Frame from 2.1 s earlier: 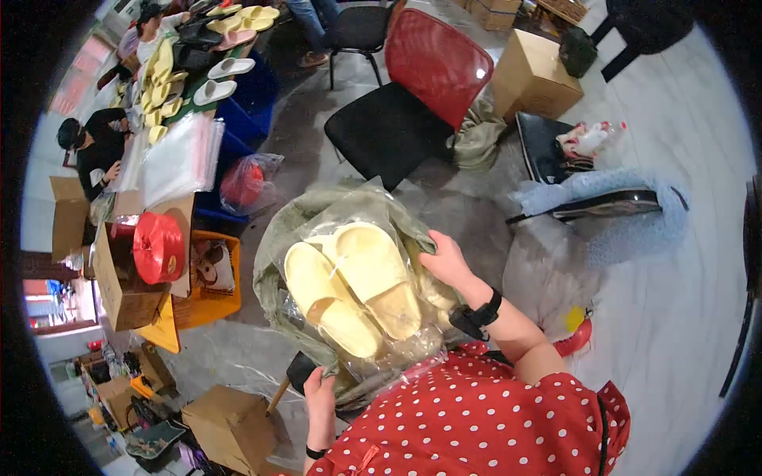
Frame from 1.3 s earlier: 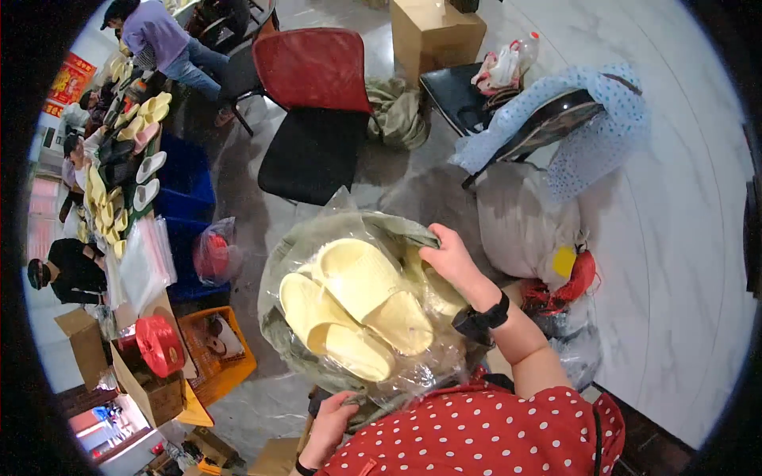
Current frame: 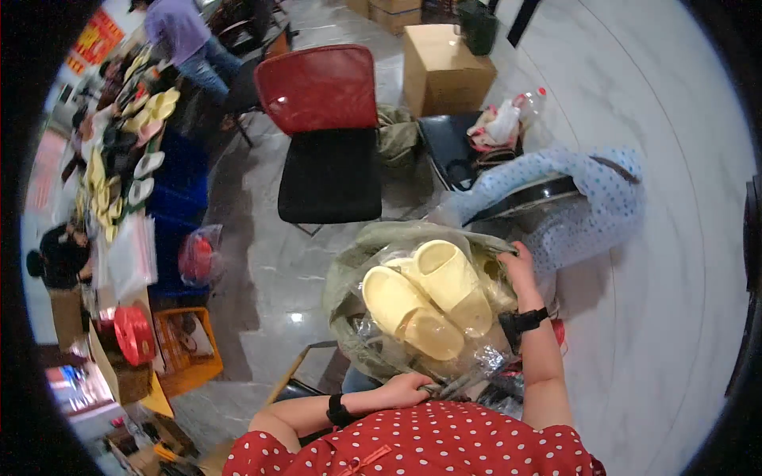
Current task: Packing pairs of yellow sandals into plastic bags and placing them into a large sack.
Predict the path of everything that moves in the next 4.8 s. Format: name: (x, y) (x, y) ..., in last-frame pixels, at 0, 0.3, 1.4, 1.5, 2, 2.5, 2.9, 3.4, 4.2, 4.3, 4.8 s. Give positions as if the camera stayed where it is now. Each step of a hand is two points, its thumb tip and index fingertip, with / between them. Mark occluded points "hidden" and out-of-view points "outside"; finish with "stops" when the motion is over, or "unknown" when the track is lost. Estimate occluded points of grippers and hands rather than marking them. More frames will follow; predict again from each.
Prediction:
green woven sack filled with bagged yellow sandals: (423, 307) (440, 306) (457, 295) (456, 297) (460, 288) (444, 272) (438, 267) (441, 281) (437, 272) (438, 262) (438, 262)
chair with red backrest and black seat: (326, 137) (326, 137) (326, 137) (326, 137) (326, 137) (326, 137) (326, 137) (366, 158) (282, 232) (281, 231) (295, 237)
left hand: (430, 393)/(434, 387) (437, 393)/(446, 387) (395, 248)/(396, 242) (390, 221)/(392, 215) (370, 240)/(375, 235) (282, 178)/(283, 167) (280, 85)/(265, 60) (278, 94)/(281, 86) (179, 240)/(177, 223) (180, 243)/(180, 225) (187, 270)/(188, 249)
right hand: (500, 252)/(508, 241) (534, 262)/(543, 253) (433, 319)/(473, 276) (434, 323)/(467, 287) (465, 269)/(462, 241) (428, 253)/(454, 220) (427, 260)/(452, 247) (414, 280)/(442, 272) (410, 266)/(435, 250) (367, 232)/(388, 204) (282, 216)/(272, 197)

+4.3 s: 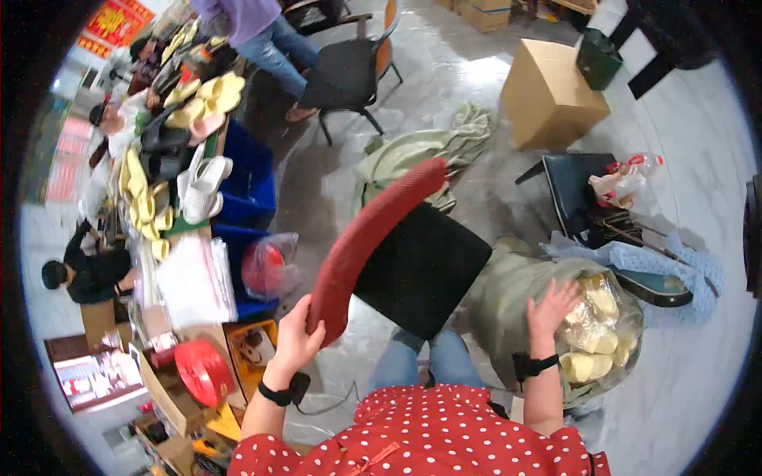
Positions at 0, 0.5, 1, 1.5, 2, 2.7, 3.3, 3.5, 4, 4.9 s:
chair with red backrest and black seat: (391, 259) (406, 283) (335, 342) (318, 327) (316, 315) (317, 293) (330, 280) stops
empty green woven sack: (429, 155) (429, 155) (429, 155) (429, 155) (429, 155) (425, 170) (462, 138) (483, 126) (315, 377) (307, 426)
left hand: (323, 323)/(318, 298) (340, 358)/(347, 338) (247, 351)/(251, 337) (289, 287)/(291, 280) (334, 306)/(305, 283) (349, 338)/(335, 337) (374, 277)/(354, 262) (395, 292)/(346, 269) (321, 459)/(320, 438) (338, 461)/(308, 451)
right hand: (530, 302)/(555, 279) (490, 311)/(483, 291) (387, 383)/(389, 371) (348, 377)/(354, 362) (375, 296)/(379, 300) (402, 181)/(402, 177) (502, 121)/(491, 115) (518, 155)/(501, 144) outside/(323, 473) (232, 437)/(239, 447)

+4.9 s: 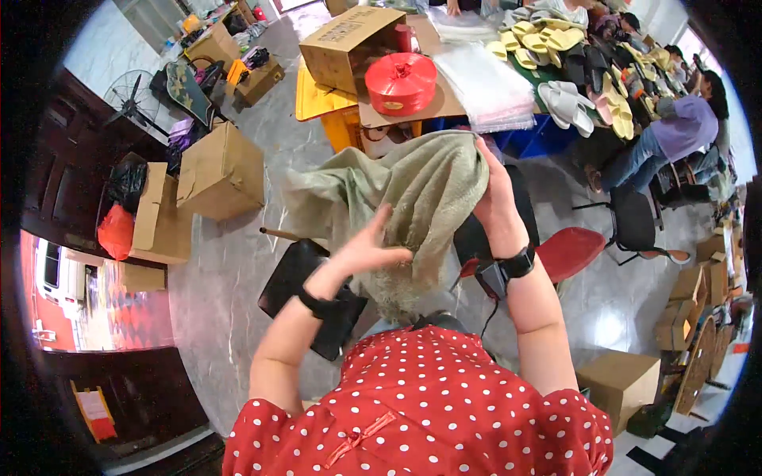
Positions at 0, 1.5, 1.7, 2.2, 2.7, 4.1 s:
empty green woven sack: (399, 208) (355, 155) (352, 159) (355, 120) (360, 118) (380, 144)
left hand: (405, 255)/(385, 211) (256, 162)/(259, 148) (255, 158)/(260, 150) (280, 103)/(284, 97) (343, 116)/(341, 106) (381, 148)/(382, 136)
right hand: (483, 138)/(453, 137) (424, 141)/(428, 127) (422, 150)/(419, 144) (409, 116)/(414, 115) (396, 108)/(402, 108) (430, 98)/(439, 88)

